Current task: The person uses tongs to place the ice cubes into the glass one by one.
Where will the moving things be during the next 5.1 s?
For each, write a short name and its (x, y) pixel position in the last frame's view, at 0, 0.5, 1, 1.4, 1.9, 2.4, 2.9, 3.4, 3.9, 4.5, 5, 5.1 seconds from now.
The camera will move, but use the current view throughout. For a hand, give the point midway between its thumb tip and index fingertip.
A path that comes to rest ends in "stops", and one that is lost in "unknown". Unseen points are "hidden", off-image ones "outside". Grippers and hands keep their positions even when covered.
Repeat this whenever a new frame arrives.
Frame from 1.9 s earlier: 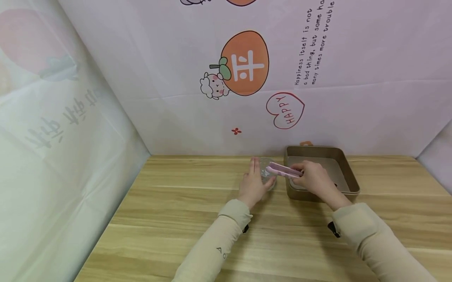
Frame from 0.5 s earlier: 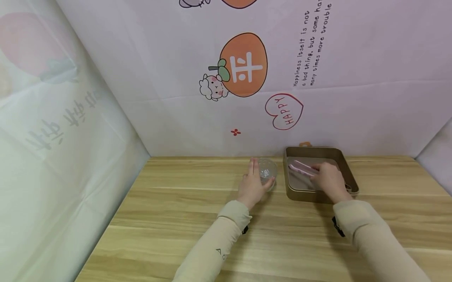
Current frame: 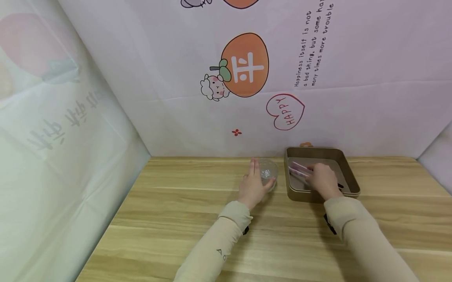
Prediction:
pink plastic tongs: (302, 172) (300, 169) (299, 167) (300, 168) (303, 167) (310, 166) (312, 162) (308, 156) (290, 158) (283, 169) stops
right hand: (311, 173) (309, 171) (307, 170) (309, 170) (313, 170) (318, 169) (323, 167) (319, 163) (302, 164) (295, 172) stops

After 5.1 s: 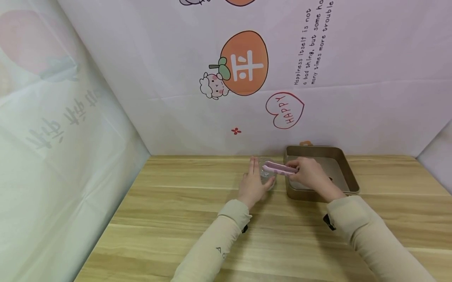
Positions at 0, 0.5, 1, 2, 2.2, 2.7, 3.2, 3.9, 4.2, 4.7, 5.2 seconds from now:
pink plastic tongs: (280, 168) (286, 159) (301, 151) (299, 162) (298, 162) (298, 164) (298, 163) (297, 162) (299, 162) (301, 161) (306, 159)
right hand: (292, 172) (298, 163) (312, 155) (307, 164) (307, 165) (307, 167) (305, 166) (305, 165) (308, 166) (308, 165) (315, 163)

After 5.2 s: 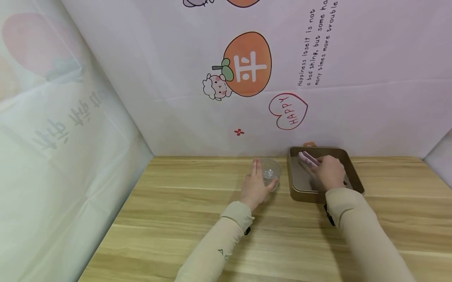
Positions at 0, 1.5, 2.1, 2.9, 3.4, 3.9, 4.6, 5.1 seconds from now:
pink plastic tongs: (310, 161) (291, 166) (285, 172) (284, 171) (283, 171) (283, 171) (288, 164) (314, 152)
right hand: (319, 164) (304, 172) (298, 175) (297, 175) (295, 175) (296, 175) (300, 169) (323, 158)

